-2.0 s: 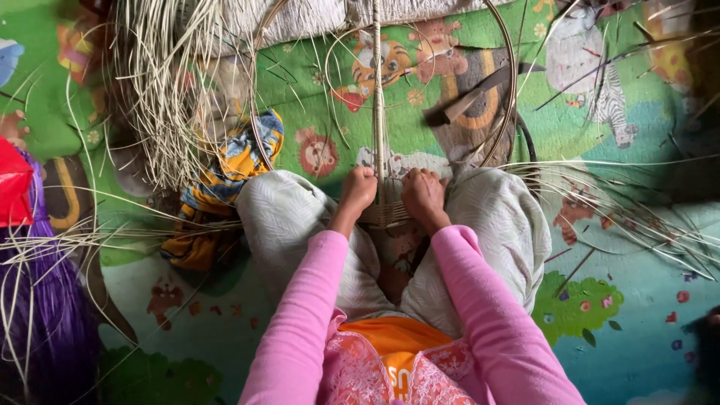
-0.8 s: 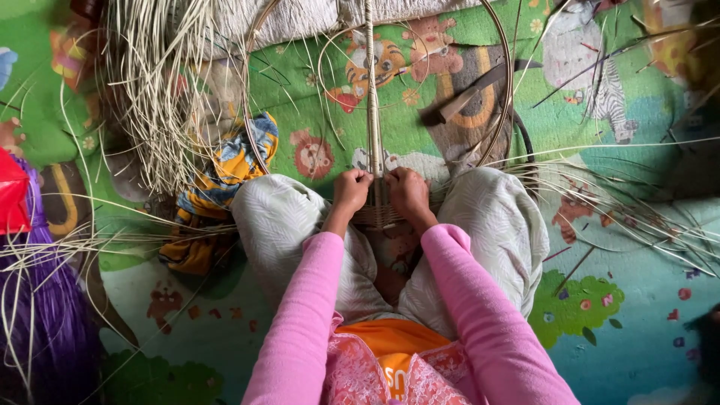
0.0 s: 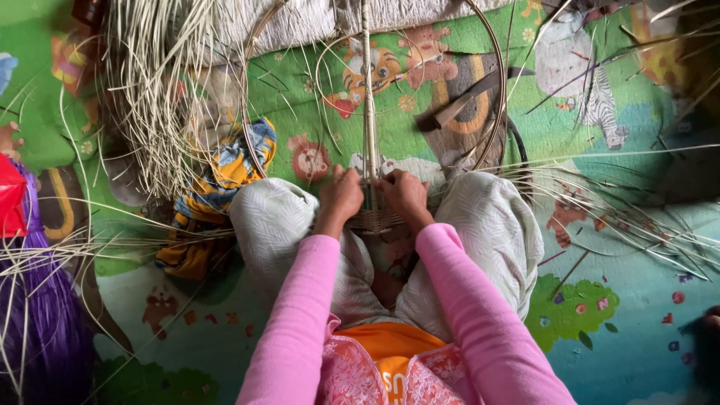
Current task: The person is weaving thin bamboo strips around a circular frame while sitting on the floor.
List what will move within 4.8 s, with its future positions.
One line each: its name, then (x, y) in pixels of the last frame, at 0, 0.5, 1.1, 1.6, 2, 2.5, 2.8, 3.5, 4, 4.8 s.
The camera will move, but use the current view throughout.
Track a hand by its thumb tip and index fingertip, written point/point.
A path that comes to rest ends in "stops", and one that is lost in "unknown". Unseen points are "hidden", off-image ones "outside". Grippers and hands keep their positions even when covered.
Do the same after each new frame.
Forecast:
thin bamboo strip: (374, 180) (367, 175) (376, 179) (379, 187) (380, 188) (379, 193) (378, 195) (378, 201) (377, 203) hidden
left hand: (354, 185)/(355, 182) (345, 169)/(346, 155) (359, 176)/(359, 171) (373, 188)/(361, 184) (372, 189)/(361, 186) (367, 197)/(361, 189) (360, 196)/(361, 189) (356, 198)/(352, 189) (348, 196)/(344, 185) (358, 196)/(359, 182)
right hand: (379, 182)/(385, 185) (397, 182)/(399, 183) (398, 180)/(400, 181) (392, 191)/(392, 190) (395, 188)/(396, 188) (395, 193)/(396, 195) (394, 192)/(397, 198) (407, 194)/(404, 199) (405, 195)/(403, 196) (379, 204)/(381, 189)

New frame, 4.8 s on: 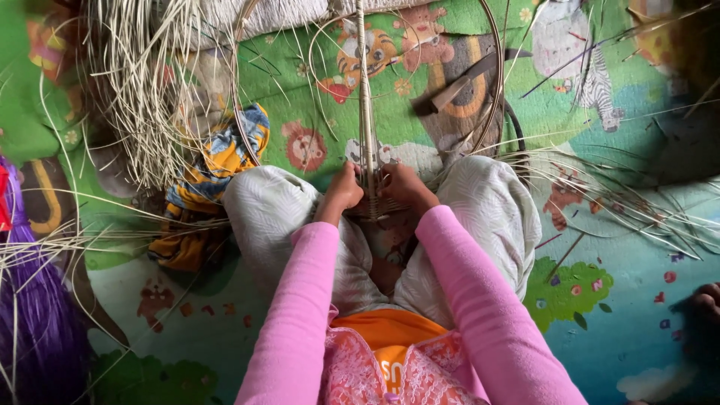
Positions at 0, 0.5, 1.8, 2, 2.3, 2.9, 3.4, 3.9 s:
thin bamboo strip: hidden hidden hidden hidden (215, 171) (211, 193) (358, 195) (300, 179)
left hand: (356, 190)/(356, 175) (358, 192)/(359, 178) (222, 166)/(212, 164) (223, 166)/(212, 164) (210, 172)/(211, 170) (215, 189)/(210, 186) (366, 224)/(364, 214) (316, 191)/(322, 189)
right hand: (378, 197)/(379, 181) (381, 199)/(385, 186) (400, 174)/(405, 167) (400, 174)/(405, 168) (400, 174)/(406, 168) (394, 174)/(398, 168) (355, 198)/(351, 196) (523, 164)/(533, 158)

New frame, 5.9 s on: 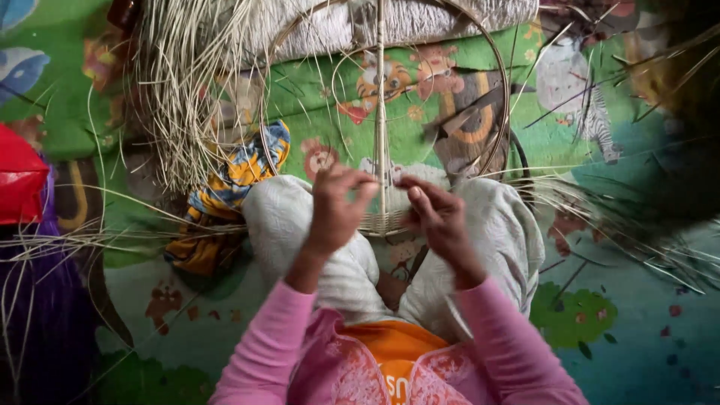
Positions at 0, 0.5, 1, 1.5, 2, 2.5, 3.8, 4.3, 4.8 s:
thin bamboo strip: (386, 182) (376, 177) (416, 187) (445, 166) (447, 191) (413, 176) (393, 188) (387, 184) (384, 181)
left hand: (374, 186)/(374, 183) (364, 179)/(362, 178) (406, 193)/(405, 183) (345, 158)/(343, 164) (238, 159)/(236, 158) (384, 184)/(388, 189) (389, 207)/(388, 197) (374, 184)/(372, 176) (375, 183)/(371, 176)
right hand: (415, 190)/(405, 185) (552, 197)/(544, 196) (481, 192)/(475, 188) (622, 186)/(612, 178) outside (451, 193)/(431, 189) (402, 190)/(396, 189) (399, 191)/(397, 189) (393, 187)/(390, 186)

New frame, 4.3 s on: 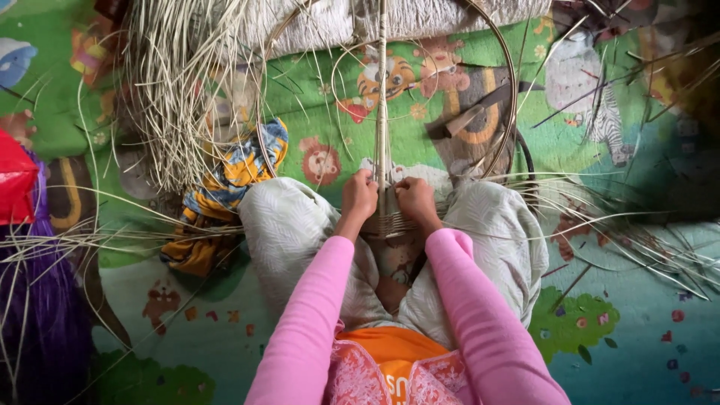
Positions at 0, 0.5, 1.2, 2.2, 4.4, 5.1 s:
thin bamboo strip: (387, 185) (384, 182) (383, 182) (384, 183) (385, 191) (382, 200)
left hand: (374, 184)/(371, 176) (374, 184)/(371, 176) (373, 185)/(372, 182) (371, 179)/(369, 184) (347, 185)/(354, 184) (346, 190)/(345, 187)
right hand: (399, 191)/(397, 189) (392, 188)/(390, 187) (393, 189)/(387, 188) (396, 188)/(393, 188) (407, 197)/(412, 202) (408, 201)/(411, 205)

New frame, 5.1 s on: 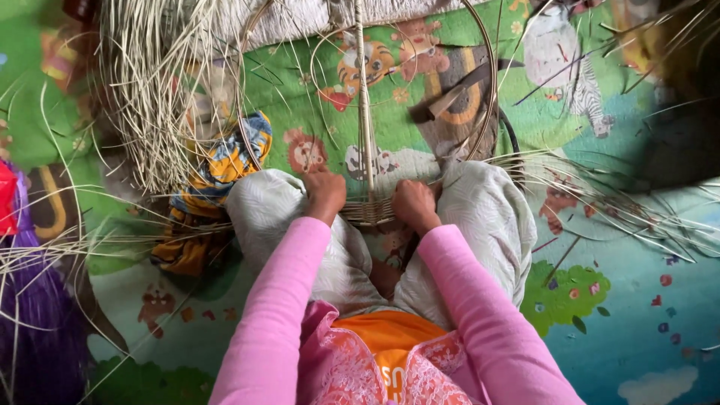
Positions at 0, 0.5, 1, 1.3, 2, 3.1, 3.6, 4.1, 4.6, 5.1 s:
thin bamboo strip: (371, 196) (372, 200) (369, 200) (376, 193) (378, 195) (377, 203) (385, 200) (386, 198) (393, 164) (380, 173)
left hand: (334, 187)/(333, 184) (341, 193)/(351, 200) (323, 182)/(322, 184) (350, 183)/(346, 171) (357, 195)/(361, 194) (337, 198)/(337, 199) (335, 198)/(335, 200) (337, 195)/(336, 195) (365, 188)/(356, 171) (352, 201)/(354, 188)
right hand: (397, 195)/(400, 199) (401, 197)/(405, 201) (398, 195)/(404, 199) (406, 193)/(407, 197) (406, 192)/(405, 197) (415, 193)/(416, 198) (444, 177)/(443, 182) (426, 177)/(437, 170) (404, 171)/(404, 154) (394, 177)/(389, 164)

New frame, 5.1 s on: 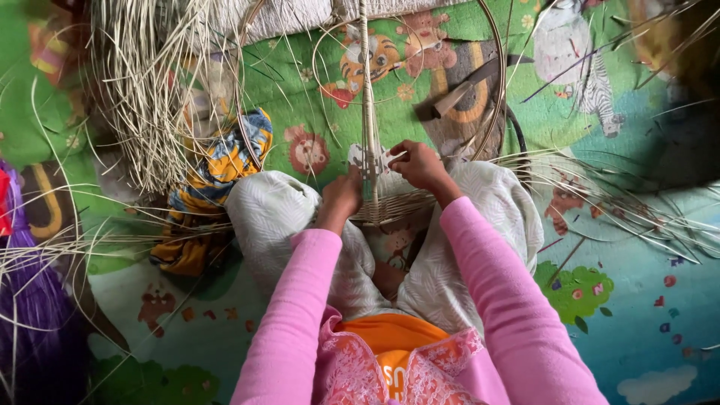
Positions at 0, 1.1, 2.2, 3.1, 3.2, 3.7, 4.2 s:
circular bamboo weaving frame: (368, 104) (366, 104) (368, 101) (373, 91) (373, 93) (376, 85) (376, 85)
thin bamboo strip: (381, 164) (370, 182) (374, 182) hidden hidden hidden hidden
left hand: (353, 192)/(355, 179) (351, 191)/(351, 170) (364, 192)/(361, 180) (316, 144)/(307, 127) (269, 132)/(263, 119) (174, 158)/(177, 138) (186, 156)/(190, 156)
right hand: (395, 169)/(391, 155) (377, 201)/(374, 184) (385, 200)/(383, 185) (380, 199)/(384, 185) (382, 195)/(388, 178) (413, 168)/(421, 160) (416, 166)/(423, 160)

